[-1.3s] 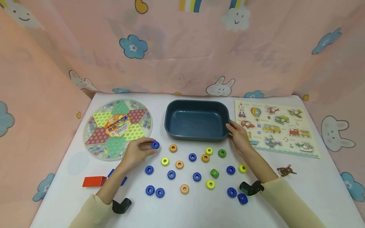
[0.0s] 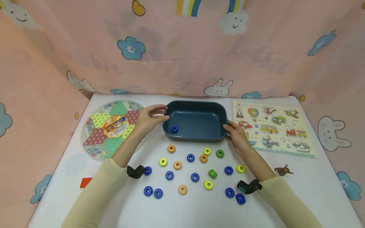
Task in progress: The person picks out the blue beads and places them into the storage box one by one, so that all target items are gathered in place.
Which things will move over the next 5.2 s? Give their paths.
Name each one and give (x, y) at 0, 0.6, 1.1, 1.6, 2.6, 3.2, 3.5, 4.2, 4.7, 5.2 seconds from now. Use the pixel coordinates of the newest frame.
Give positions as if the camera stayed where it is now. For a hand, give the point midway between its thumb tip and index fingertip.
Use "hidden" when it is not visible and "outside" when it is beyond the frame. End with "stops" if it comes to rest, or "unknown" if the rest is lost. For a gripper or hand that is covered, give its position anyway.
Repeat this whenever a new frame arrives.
blue ring bead: (148, 170) (148, 170) (148, 172) (169, 123) stops
blue ring bead: (148, 191) (148, 191) (148, 191) (148, 191) (148, 191) (148, 191) (148, 195) (171, 129) (181, 121) (181, 121)
left hand: (168, 112) (151, 165) (150, 172) (172, 123) (166, 128) (149, 196) (150, 196) (172, 130) (182, 112) (171, 125)

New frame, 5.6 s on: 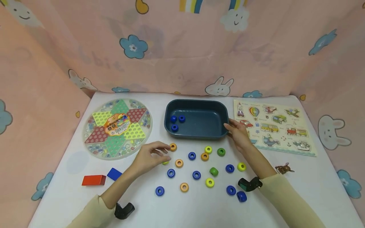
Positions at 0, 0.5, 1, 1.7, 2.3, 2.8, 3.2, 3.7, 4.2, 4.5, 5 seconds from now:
blue ring bead: (171, 173) (171, 173) (171, 167) (192, 112) (178, 131) stops
blue ring bead: (160, 191) (160, 191) (160, 191) (160, 191) (160, 191) (160, 191) (160, 197) (170, 158) (189, 115) (189, 118) (189, 118)
left hand: (171, 154) (174, 175) (174, 169) (194, 113) (189, 122) (165, 182) (164, 198) (173, 160) (191, 117) (191, 117) (189, 141)

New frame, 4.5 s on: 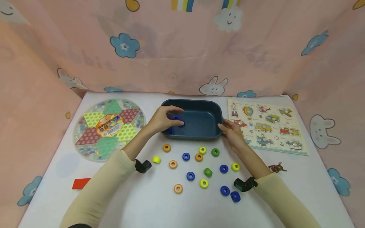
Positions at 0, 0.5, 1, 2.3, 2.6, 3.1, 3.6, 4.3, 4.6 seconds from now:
blue ring bead: (186, 156) (186, 156) (188, 160) (198, 133) stops
blue ring bead: (190, 176) (190, 176) (190, 176) (190, 176) (190, 176) (190, 176) (191, 181) (189, 119) (188, 133)
left hand: (185, 118) (183, 143) (191, 161) (192, 120) (189, 127) (195, 175) (194, 183) (191, 122) (189, 117)

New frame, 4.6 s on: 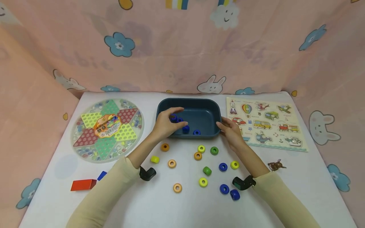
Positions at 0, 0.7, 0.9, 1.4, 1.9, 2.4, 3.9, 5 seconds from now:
blue ring bead: (223, 167) (223, 167) (223, 167) (223, 167) (221, 164) (201, 122) (194, 112) (194, 112)
blue ring bead: (235, 195) (235, 195) (235, 195) (235, 195) (235, 195) (235, 195) (235, 195) (218, 150)
left hand: (186, 117) (159, 117) stops
right hand: (219, 119) (221, 119) (225, 126) (222, 166) (220, 165) (201, 123) (233, 187) (218, 152)

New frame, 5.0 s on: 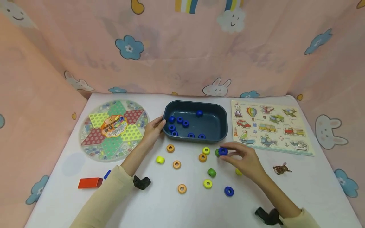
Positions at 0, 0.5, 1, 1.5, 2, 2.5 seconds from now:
blue ring bead: (223, 151) (205, 114) (206, 126) stops
right hand: (223, 153) (205, 115) (209, 115) (227, 150) (230, 198) (230, 192)

